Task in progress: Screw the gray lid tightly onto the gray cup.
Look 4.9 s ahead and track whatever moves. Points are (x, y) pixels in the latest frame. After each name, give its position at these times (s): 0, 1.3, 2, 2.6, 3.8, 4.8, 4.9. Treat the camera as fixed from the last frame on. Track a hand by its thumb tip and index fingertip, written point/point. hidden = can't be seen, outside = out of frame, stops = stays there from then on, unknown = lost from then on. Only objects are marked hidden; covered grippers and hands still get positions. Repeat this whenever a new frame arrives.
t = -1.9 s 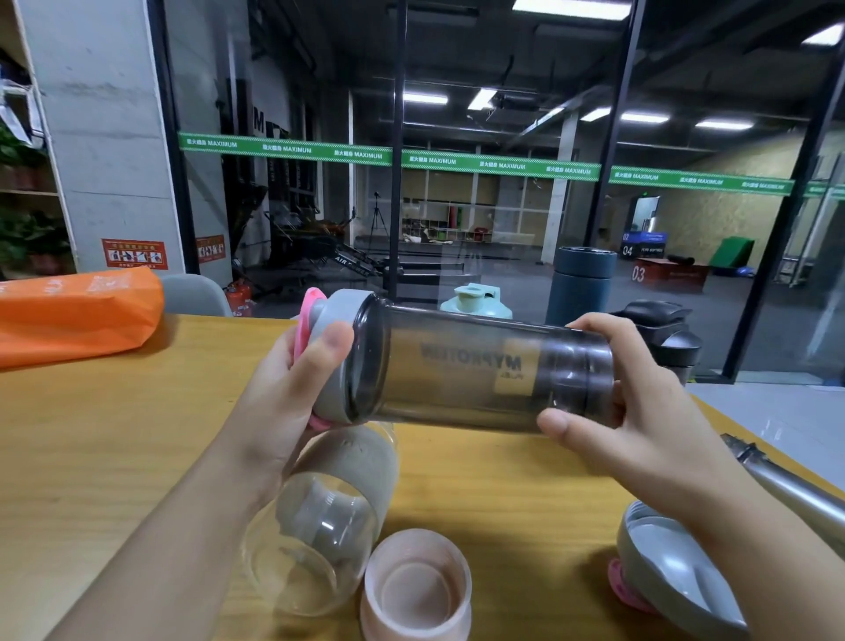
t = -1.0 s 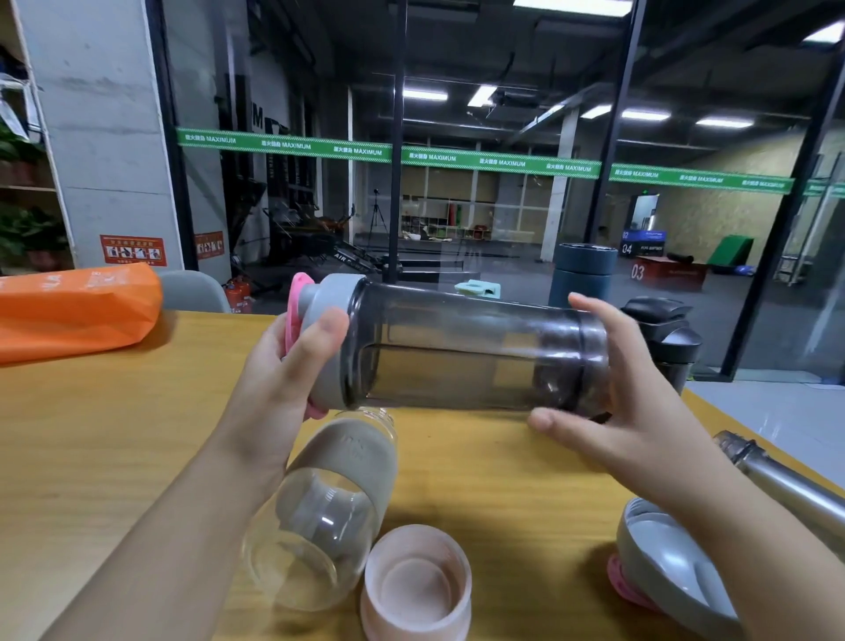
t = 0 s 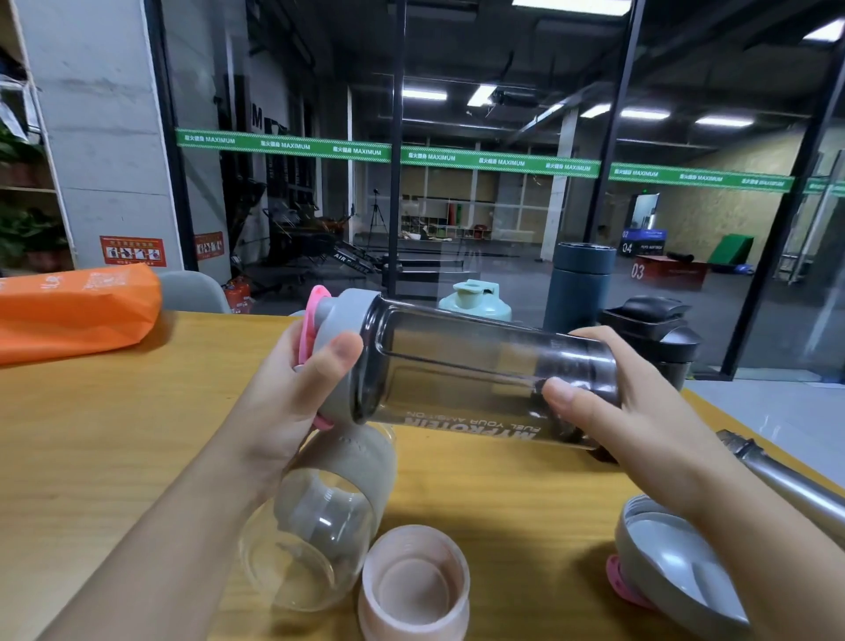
translucent gray shaker cup: (488, 377) (440, 368) (483, 385) (492, 394) (517, 402) stops
gray shaker lid with pink loop: (338, 354) (342, 312) (505, 292) (511, 303) stops
translucent gray shaker cup: (796, 489) (796, 489) (796, 489) (796, 489) (796, 489) outside outside
gray shaker lid with pink loop: (676, 568) (676, 568) (676, 568) (676, 568) (676, 568) (735, 586) (733, 586)
left hand: (359, 351)/(368, 312) (369, 351)/(327, 251) (369, 371)/(370, 363) (371, 380)/(375, 377) (531, 399)/(545, 394) (623, 512)/(621, 547) (618, 512)/(614, 547)
right hand: (564, 402)/(548, 347) (406, 418)/(439, 280) (448, 373)/(516, 340) (456, 385)/(530, 358) (590, 382)/(585, 372) (720, 509)/(763, 455) (721, 512)/(758, 451)

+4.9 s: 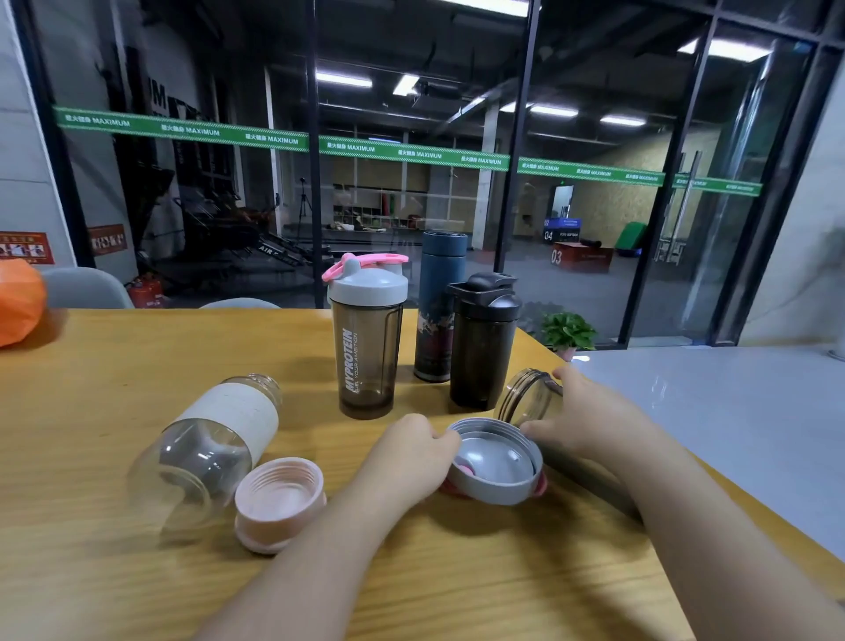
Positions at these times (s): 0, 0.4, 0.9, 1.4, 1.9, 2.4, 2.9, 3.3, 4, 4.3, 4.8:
translucent gray shaker cup: (574, 445) (568, 433) (491, 365) (412, 364) (414, 382) (422, 380) (426, 372) stops
gray shaker lid with pink loop: (494, 461) (448, 417) (317, 347) (270, 312) (267, 335) (259, 358) (244, 352) (250, 352) (253, 347) (251, 342) (239, 342)
left hand: (447, 433)/(441, 457) (404, 383)/(405, 399) (314, 329)/(314, 343) (307, 352)/(262, 296) (298, 391)/(279, 295) (311, 366)/(244, 311) (316, 389)/(276, 296) (335, 382)/(282, 287) (323, 421)/(297, 295) (333, 418)/(292, 292) (323, 409)/(283, 293)
right hand: (517, 424)/(550, 382) (515, 443)/(536, 366) (434, 388)/(468, 291) (350, 404)/(383, 306) (353, 420)/(371, 318) (355, 425)/(355, 328) (367, 417)/(349, 326) (373, 408)/(347, 330) (461, 325)/(440, 352) (450, 338)/(428, 366) (452, 341)/(441, 353)

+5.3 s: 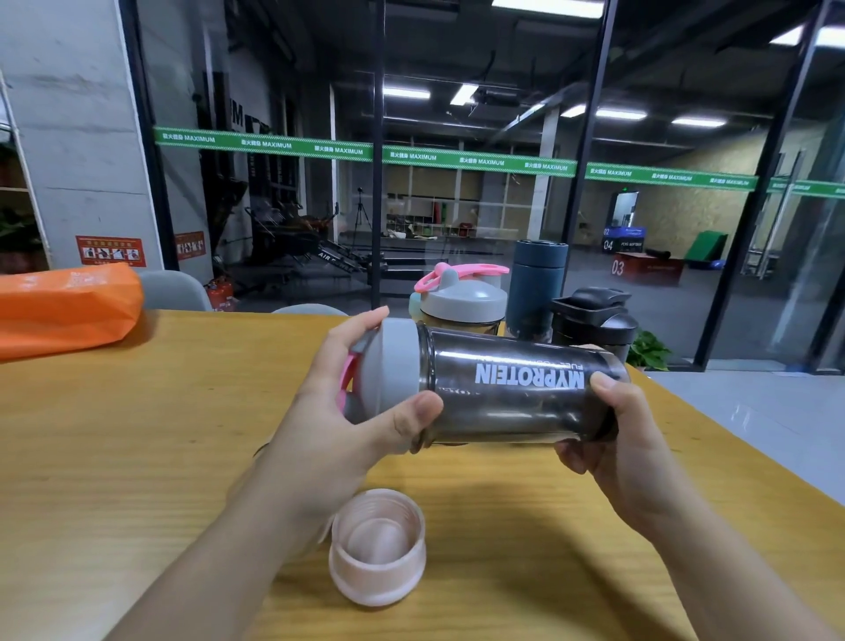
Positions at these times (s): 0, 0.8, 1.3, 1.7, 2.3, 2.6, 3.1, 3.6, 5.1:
translucent gray shaker cup: (522, 389) (518, 397) (503, 379) (511, 395) (511, 393) (493, 377) (495, 382) (499, 405) (495, 414)
gray shaker lid with pink loop: (385, 377) (391, 376) (356, 363) (363, 365) (364, 363) (337, 357) (341, 359) (365, 363) (370, 367)
left hand: (454, 427)/(400, 307) (456, 445)/(412, 310) (419, 401)/(368, 293) (415, 420)/(387, 299) (422, 407)/(380, 292) (385, 372)/(344, 277) (385, 388)/(343, 279) (434, 425)/(374, 293) (420, 402)/(386, 305)
right hand: (587, 382)/(559, 374) (567, 366)/(523, 375) (584, 386)/(561, 325) (592, 351)/(538, 403) (560, 364)/(541, 341) (556, 426)/(556, 324) (564, 407)/(538, 356) (561, 367)/(502, 423) (553, 381)/(529, 466)

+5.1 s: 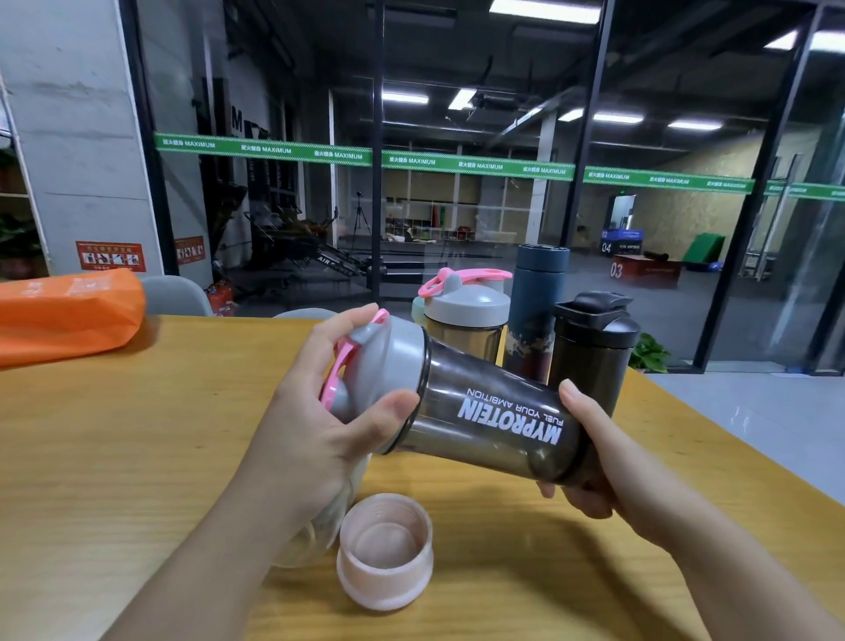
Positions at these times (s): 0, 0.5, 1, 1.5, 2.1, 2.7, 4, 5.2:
translucent gray shaker cup: (500, 418) (493, 391) (483, 384) (491, 401) (488, 404) (475, 387) (479, 387) (436, 391)
gray shaker lid with pink loop: (380, 373) (357, 361) (337, 364) (361, 366) (363, 367) (338, 365) (347, 338) (334, 294)
left hand: (430, 407)/(395, 312) (388, 366)/(360, 293) (355, 351)/(339, 293) (391, 378)/(362, 300) (393, 375)/(371, 299) (359, 353)/(338, 294) (361, 360)/(315, 280) (356, 313)/(350, 302)
right hand: (558, 385)/(535, 469) (530, 413)/(527, 365) (521, 462)/(547, 345) (566, 394)/(532, 428) (539, 375)/(513, 386) (508, 468)/(539, 346) (526, 426)/(515, 382) (482, 455)/(457, 418)

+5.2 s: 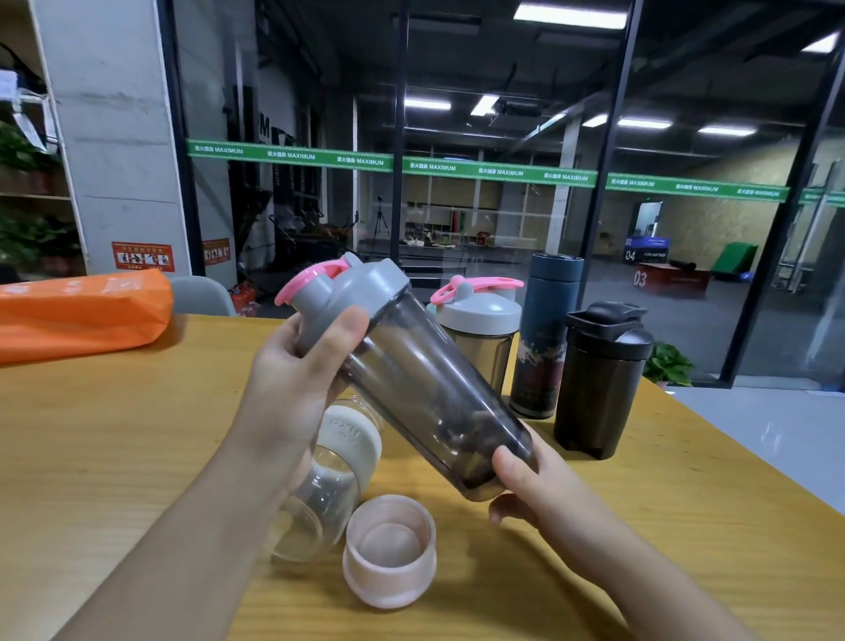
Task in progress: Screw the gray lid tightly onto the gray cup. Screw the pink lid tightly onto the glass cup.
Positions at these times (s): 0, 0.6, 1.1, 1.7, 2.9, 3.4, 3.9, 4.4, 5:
translucent gray shaker cup: (442, 397) (357, 321) (365, 349) (373, 368) stops
gray shaker lid with pink loop: (346, 300) (319, 235) (358, 276) (377, 292) stops
glass cup with pale sleeve: (327, 478) (327, 478) (327, 478) (327, 478) (327, 478) (315, 475) (324, 476) (360, 461) (396, 437)
pink screw lid: (389, 551) (389, 551) (389, 551) (389, 551) (389, 551) (393, 549) (474, 486) (521, 454) (533, 446)
left hand: (366, 319)/(363, 307) (365, 245)/(284, 222) (387, 291)/(321, 262) (398, 307)/(346, 277) (355, 467)/(338, 396) (337, 498)/(314, 414) (298, 516)/(314, 427) (342, 462)/(326, 401) (372, 416)/(369, 404)
right hand: (485, 461)/(464, 424) (497, 427)/(486, 418) (500, 426)/(484, 425) (504, 423)/(486, 423) (413, 600)/(403, 489) (399, 591)/(394, 508) (478, 509)/(471, 461) (517, 457)/(506, 435) (540, 423)/(506, 431)

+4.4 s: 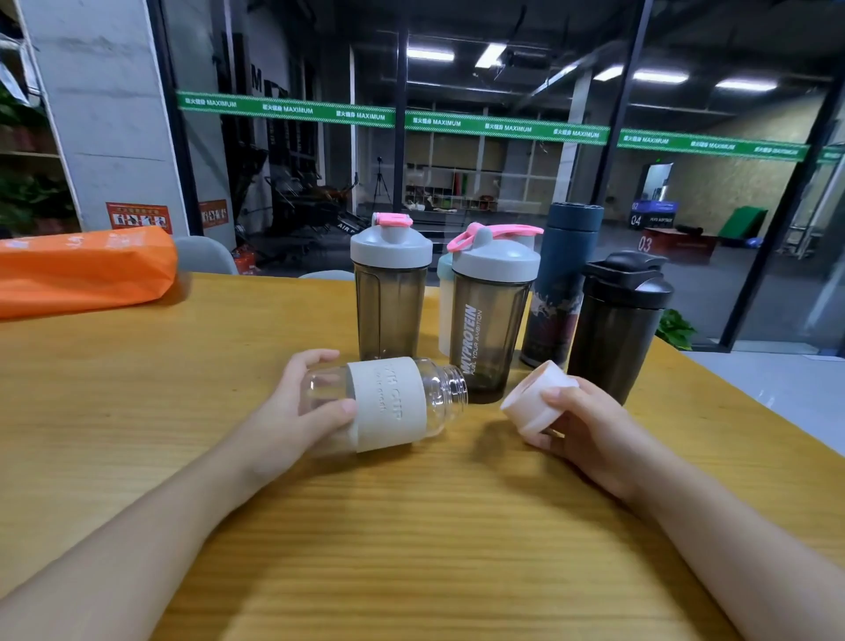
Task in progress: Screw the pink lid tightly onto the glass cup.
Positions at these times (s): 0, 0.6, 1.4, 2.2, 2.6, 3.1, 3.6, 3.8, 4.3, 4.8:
glass cup with pale sleeve: (383, 403) (417, 381) (424, 403) (421, 406) (419, 405) (423, 406) (420, 406) (424, 407) stops
pink screw lid: (539, 399) (549, 393) (524, 409) (524, 408) (520, 407) (521, 407) (519, 409) (525, 413) (524, 408) (524, 415)
left hand: (365, 404)/(345, 347) (394, 359)/(386, 352) (412, 396)/(397, 371) (396, 380)/(397, 376) (394, 380)/(393, 376) (399, 383)/(396, 373) stops
right hand: (537, 400)/(521, 383) (557, 370)/(523, 379) (527, 430)/(508, 371) (536, 426)/(517, 358) (528, 453)/(509, 366) (536, 409)/(512, 365) (532, 438)/(506, 384) (546, 402)/(523, 426) (529, 462)/(517, 363) (541, 430)/(510, 375)

